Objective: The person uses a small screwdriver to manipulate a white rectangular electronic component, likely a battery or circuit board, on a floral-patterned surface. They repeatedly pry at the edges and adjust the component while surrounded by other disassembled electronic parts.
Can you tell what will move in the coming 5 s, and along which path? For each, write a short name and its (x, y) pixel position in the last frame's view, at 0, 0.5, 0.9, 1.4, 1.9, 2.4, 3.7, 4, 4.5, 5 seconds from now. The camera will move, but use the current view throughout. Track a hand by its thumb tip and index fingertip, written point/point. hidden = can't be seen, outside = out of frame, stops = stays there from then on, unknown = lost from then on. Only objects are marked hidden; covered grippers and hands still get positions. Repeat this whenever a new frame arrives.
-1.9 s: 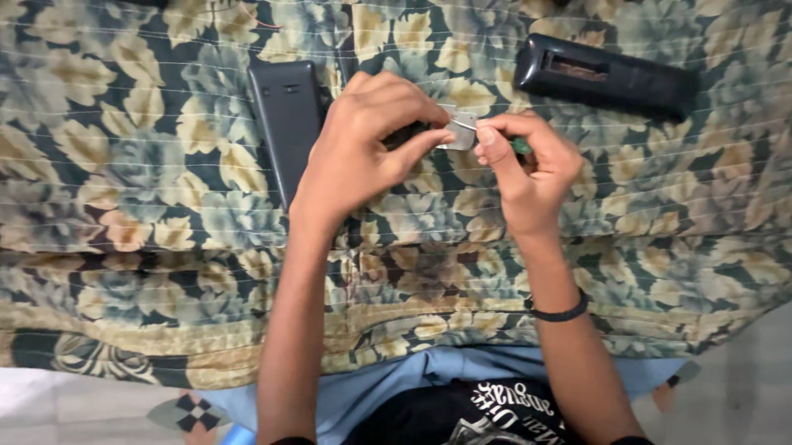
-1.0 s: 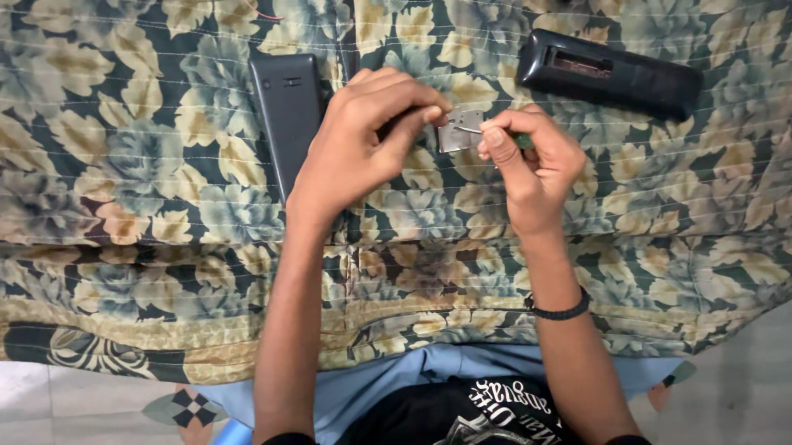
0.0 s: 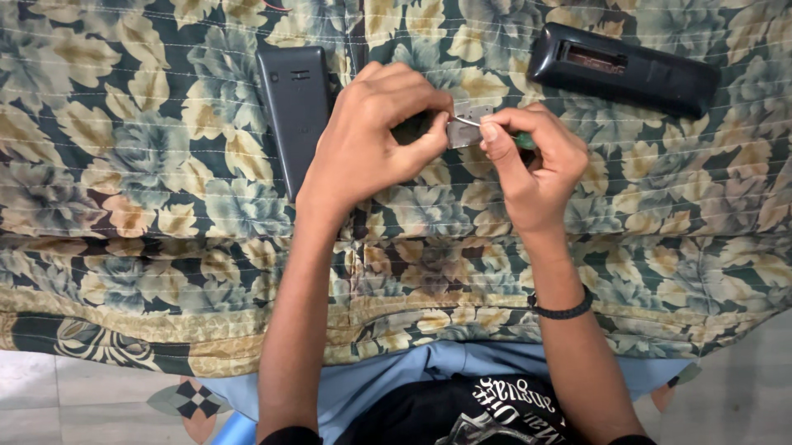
small green-handled screwdriver: (494, 130) (530, 106) (509, 170) (501, 172) (491, 175) (499, 171) (498, 167) (492, 169) (497, 164) (507, 166)
left hand: (442, 125)/(440, 104) (470, 158)/(468, 81) (465, 157)/(472, 94) (465, 155)/(467, 101) (464, 155)/(470, 100) (471, 151)/(474, 99) (471, 152)/(476, 99) (468, 154)/(475, 99) (469, 151)/(474, 88) (471, 138)/(468, 87)
right hand: (489, 122)/(492, 119) (523, 108)/(527, 88) (500, 163)/(505, 149) (489, 161)/(499, 162) (484, 168)/(491, 166) (489, 160)/(497, 159) (487, 157)/(493, 157) (484, 157)/(492, 159) (491, 157)/(498, 146) (498, 155)/(507, 136)

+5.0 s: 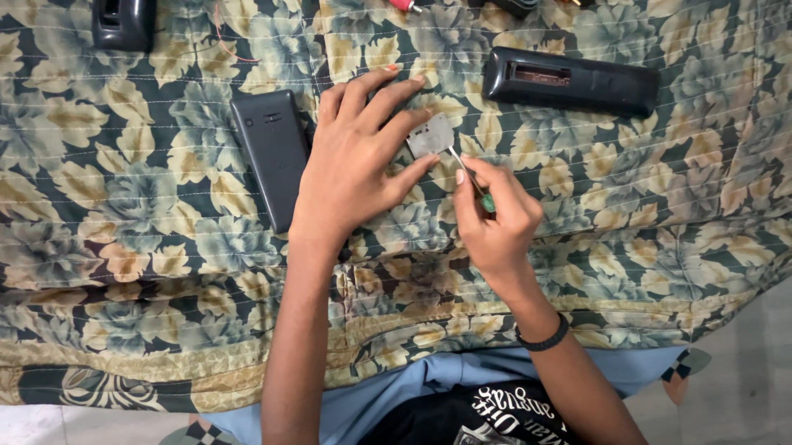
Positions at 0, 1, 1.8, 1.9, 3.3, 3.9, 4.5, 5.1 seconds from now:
small green-handled screwdriver: (473, 180) (464, 178) (458, 168) (459, 168) (468, 167) (482, 164) (475, 164) (469, 159)
left hand: (435, 159)/(424, 113) (434, 159)/(436, 114) (433, 160)/(435, 117) (433, 160)/(435, 117) (433, 163)/(436, 140) (399, 151)/(420, 137) (417, 136)/(417, 119) (438, 167)/(431, 118)
right hand: (463, 171)/(468, 153) (456, 169)/(459, 164) (452, 161)/(457, 165) (453, 161)/(456, 160) (460, 163)/(458, 149) (467, 159)/(466, 150) (461, 156)/(465, 139) (456, 153)/(458, 141)

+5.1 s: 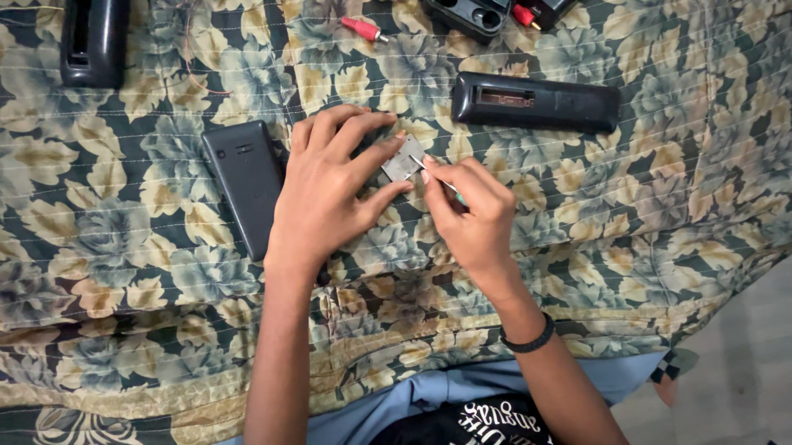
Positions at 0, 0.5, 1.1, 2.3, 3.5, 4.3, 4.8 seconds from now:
small green-handled screwdriver: (438, 178) (422, 185) (431, 184) (408, 182) (407, 184) (420, 183) (428, 184)
right hand: (426, 173)/(426, 161) (416, 178)/(421, 179) (422, 176)/(424, 174) (406, 179)/(413, 187) (405, 183)/(415, 197) (416, 176)/(420, 176) (417, 175)/(424, 176)

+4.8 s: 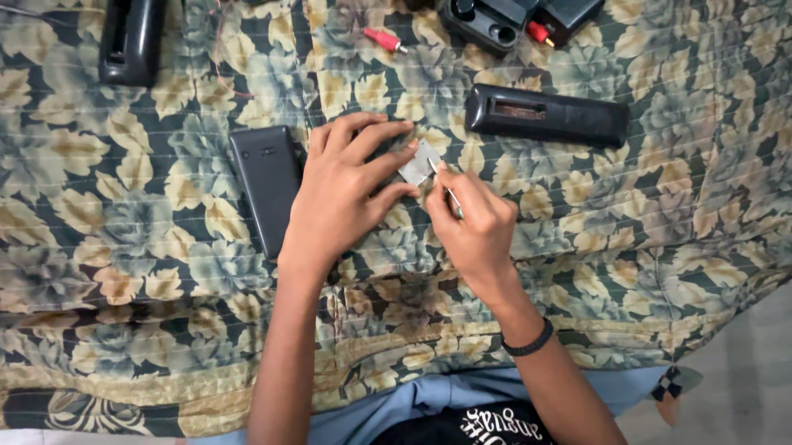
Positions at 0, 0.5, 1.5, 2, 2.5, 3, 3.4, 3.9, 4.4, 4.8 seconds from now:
small green-handled screwdriver: (445, 188) (447, 192) (439, 187) (426, 187) (431, 183) (442, 189) (428, 191) (442, 191) (474, 156) (483, 163)
right hand: (435, 179)/(442, 180) (437, 182)/(442, 180) (430, 178)/(437, 181) (422, 182)/(430, 192) (425, 180)/(434, 190) (431, 178)/(437, 176) (423, 184)/(425, 182) (432, 182)/(434, 176) (481, 165)/(471, 157) (493, 166)/(472, 162)

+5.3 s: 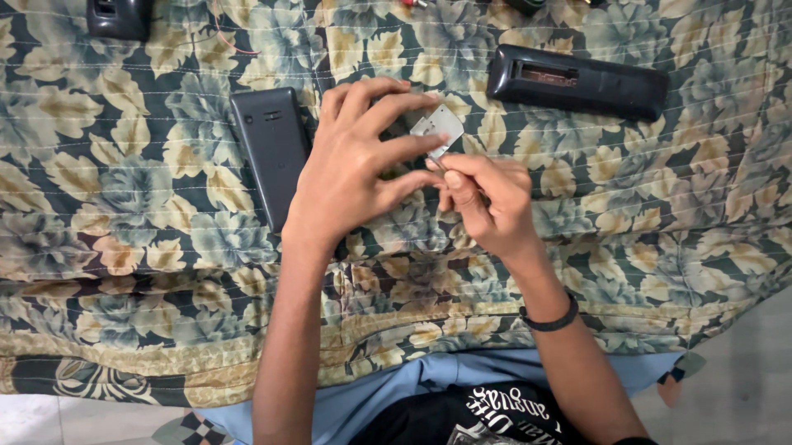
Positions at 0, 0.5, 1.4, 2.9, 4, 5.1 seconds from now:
small green-handled screwdriver: (450, 177) (515, 159) (464, 158) (452, 169) (455, 172) (464, 180)
left hand: (436, 183)/(439, 139) (419, 141)/(431, 117) (431, 166)/(424, 118) (430, 170)/(421, 100) (425, 163)/(415, 107) (401, 143)/(419, 112)
right hand: (451, 171)/(439, 164) (500, 138)/(494, 125) (459, 156)/(453, 140) (452, 164)/(446, 150) (451, 160)/(442, 154) (456, 171)/(446, 158)

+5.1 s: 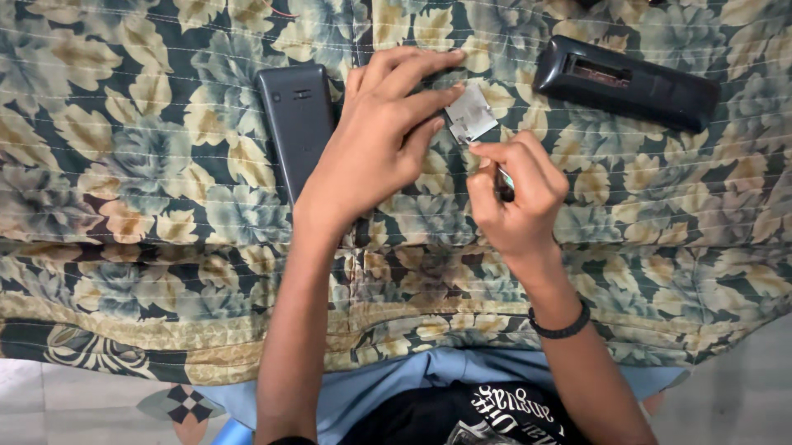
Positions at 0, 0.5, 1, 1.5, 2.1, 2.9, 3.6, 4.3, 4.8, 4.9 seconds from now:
small green-handled screwdriver: (497, 172) (485, 166) (512, 146) (506, 134) (498, 151) (540, 136) (529, 119) (551, 121) (524, 115) (530, 120)
red RCA plug with silver tip: outside outside outside outside outside outside outside (460, 60) (454, 91) (458, 96)
left hand: (436, 127)/(459, 95) (433, 120)/(454, 96) (436, 119)/(454, 93) (452, 120)/(458, 44) (464, 136)/(459, 124) (467, 143)/(465, 72) (425, 41)/outside (464, 74)/(484, 38) (456, 105)/(454, 81) (457, 107)/(460, 87)
right hand: (489, 162)/(481, 147) (474, 152)/(468, 145) (513, 139)/(504, 129) (517, 131)/(506, 116) (500, 142)/(505, 116) (527, 131)/(537, 116) (524, 126)/(532, 112) (541, 119)/(559, 93) (522, 117)/(540, 101) (522, 123)/(538, 103)

